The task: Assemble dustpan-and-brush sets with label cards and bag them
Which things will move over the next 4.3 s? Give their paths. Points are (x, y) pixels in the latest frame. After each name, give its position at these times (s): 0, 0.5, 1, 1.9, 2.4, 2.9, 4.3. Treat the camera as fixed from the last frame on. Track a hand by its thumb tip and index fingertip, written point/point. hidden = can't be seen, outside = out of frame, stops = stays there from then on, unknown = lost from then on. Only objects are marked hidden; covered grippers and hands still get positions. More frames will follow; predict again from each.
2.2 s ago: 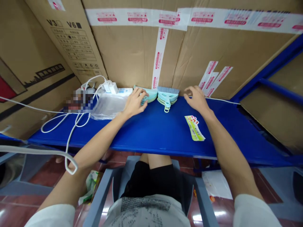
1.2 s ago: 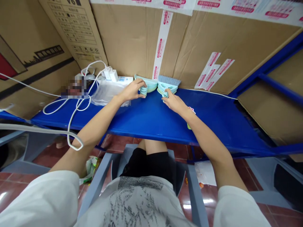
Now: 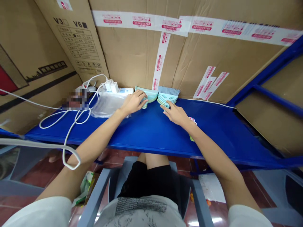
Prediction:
left hand: (148, 100)/(147, 99) (147, 99)/(147, 99) (147, 96)/(145, 99) (146, 96)/(145, 98) (144, 97)/(145, 97) (149, 102)/(145, 102) (158, 112)/(151, 115)
right hand: (164, 112)/(161, 106) (169, 108)/(166, 98) (198, 101)/(196, 97) (198, 101)/(197, 96) (198, 103)/(199, 97) (195, 103)/(194, 98) (194, 102)/(190, 102)

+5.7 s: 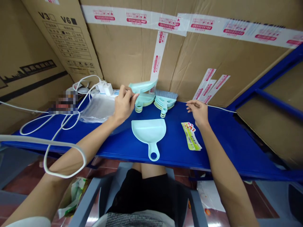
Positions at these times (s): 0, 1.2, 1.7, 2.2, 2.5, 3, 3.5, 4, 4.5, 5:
mint green dustpan: (149, 132) (172, 132) stops
mint green dustpan: (143, 87) (138, 131) stops
left hand: (140, 96)/(135, 99) (149, 127)/(153, 121) (153, 124)/(155, 119) (154, 127)/(156, 124) (154, 127)/(156, 124) (154, 128)/(156, 124) (152, 124)/(157, 123) (152, 124)/(157, 123) (153, 123)/(160, 118) (151, 119)/(155, 118)
right hand: (188, 102)/(187, 102) (176, 123)/(176, 118) (165, 110)/(162, 106) (160, 116)/(158, 112) (162, 115)/(159, 114) (163, 114)/(160, 113) (183, 116)/(183, 114) (192, 128)/(190, 127) (186, 111)/(183, 109) (167, 115)/(161, 114)

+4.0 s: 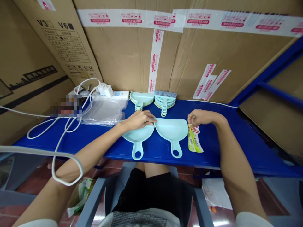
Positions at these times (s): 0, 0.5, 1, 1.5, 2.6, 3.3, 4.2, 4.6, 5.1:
mint hand brush with grey bristles: (165, 99) (165, 99) (165, 99) (164, 99) (185, 82) (173, 132) stops
mint hand brush with grey bristles: hidden hidden hidden hidden (165, 101) (165, 101) (164, 100) (161, 101) (138, 126)
left hand: (153, 124)/(157, 123) (154, 123)/(160, 117) (151, 119)/(156, 117) (157, 131)/(161, 120) (159, 132)/(161, 128) (154, 118)/(156, 118) (142, 103)/(145, 103) (135, 95)/(138, 96) (122, 85)/(124, 88)
right hand: (194, 127)/(192, 125) (186, 109)/(184, 107) (168, 114)/(162, 113) (167, 115)/(160, 111) (193, 96)/(190, 85) (182, 158)/(175, 155) (158, 115)/(157, 111) (163, 103)/(163, 104) (138, 141)/(138, 141)

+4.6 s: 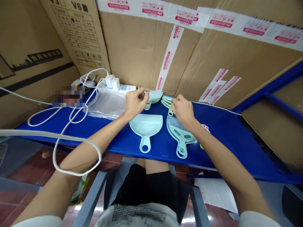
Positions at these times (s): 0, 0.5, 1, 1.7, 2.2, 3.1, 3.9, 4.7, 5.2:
mint green dustpan: (146, 126) (146, 126) (146, 126) (146, 126) (146, 126) (148, 122) (163, 94) (166, 96) (165, 95)
mint hand brush with grey bristles: (169, 100) (149, 124) (146, 124) (146, 124) (146, 124) (149, 118) (164, 92) stops
left hand: (148, 92)/(150, 93) (136, 80)/(137, 83) (140, 87)/(143, 88) (148, 99)/(150, 101) (148, 97)/(149, 99) (149, 93)/(149, 96) (160, 102)/(158, 94) (161, 101)/(161, 97) (159, 97)/(160, 97)
right hand: (173, 102)/(172, 103) (151, 139)/(150, 139) (140, 154)/(140, 137) (171, 111)/(169, 103) (168, 114)/(168, 109) (160, 134)/(151, 129) (179, 103)/(180, 97) (183, 104)/(182, 106) (182, 104)/(181, 106)

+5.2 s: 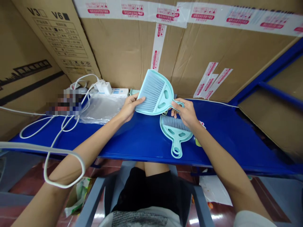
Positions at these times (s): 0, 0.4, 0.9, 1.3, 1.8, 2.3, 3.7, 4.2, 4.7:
mint green dustpan: (156, 95) (154, 100) (152, 100) (163, 91) (163, 87) (133, 128) (142, 126) stops
mint hand brush with grey bristles: (155, 93) (153, 98) (151, 99) (161, 89) (162, 86) (133, 125) (144, 124) stops
left hand: (147, 97)/(149, 97) (133, 86)/(145, 89) (132, 87)/(144, 85) (137, 89)/(154, 88) (139, 89)/(142, 84) (140, 118)/(148, 110) (147, 136)/(158, 111) (142, 140)/(156, 120) (141, 141)/(156, 122)
right hand: (171, 103)/(171, 105) (169, 106)/(171, 108) (167, 106)/(169, 109) (176, 100)/(177, 102) (178, 98)/(178, 100) (176, 102)/(170, 108) (167, 109)/(168, 114) (168, 109)/(168, 114) (164, 194)/(159, 194)

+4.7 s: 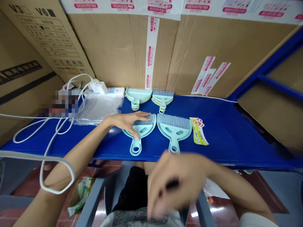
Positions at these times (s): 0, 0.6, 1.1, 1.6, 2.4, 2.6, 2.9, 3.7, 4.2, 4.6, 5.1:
yellow-green label card: hidden hidden hidden hidden hidden hidden hidden (198, 131) (196, 131) (196, 127) (177, 110)
left hand: (137, 140)/(153, 120) (139, 135)/(153, 118) (144, 110)/(146, 110) (144, 110)/(146, 110) (152, 135)/(160, 116) (152, 136)/(159, 116) (151, 137)/(158, 116) (151, 137)/(158, 116) (151, 137)/(159, 116) (151, 136)/(161, 119) (153, 137)/(160, 122)
right hand: (158, 197)/(153, 196) (176, 174)/(164, 161) (170, 147)/(164, 132) (173, 145)/(164, 132) (172, 151)/(166, 132) (171, 149)/(166, 130) (172, 149)/(166, 130) (191, 119)/(190, 113) (191, 121)/(193, 119) (197, 114)/(196, 113) (184, 109)/(182, 105)

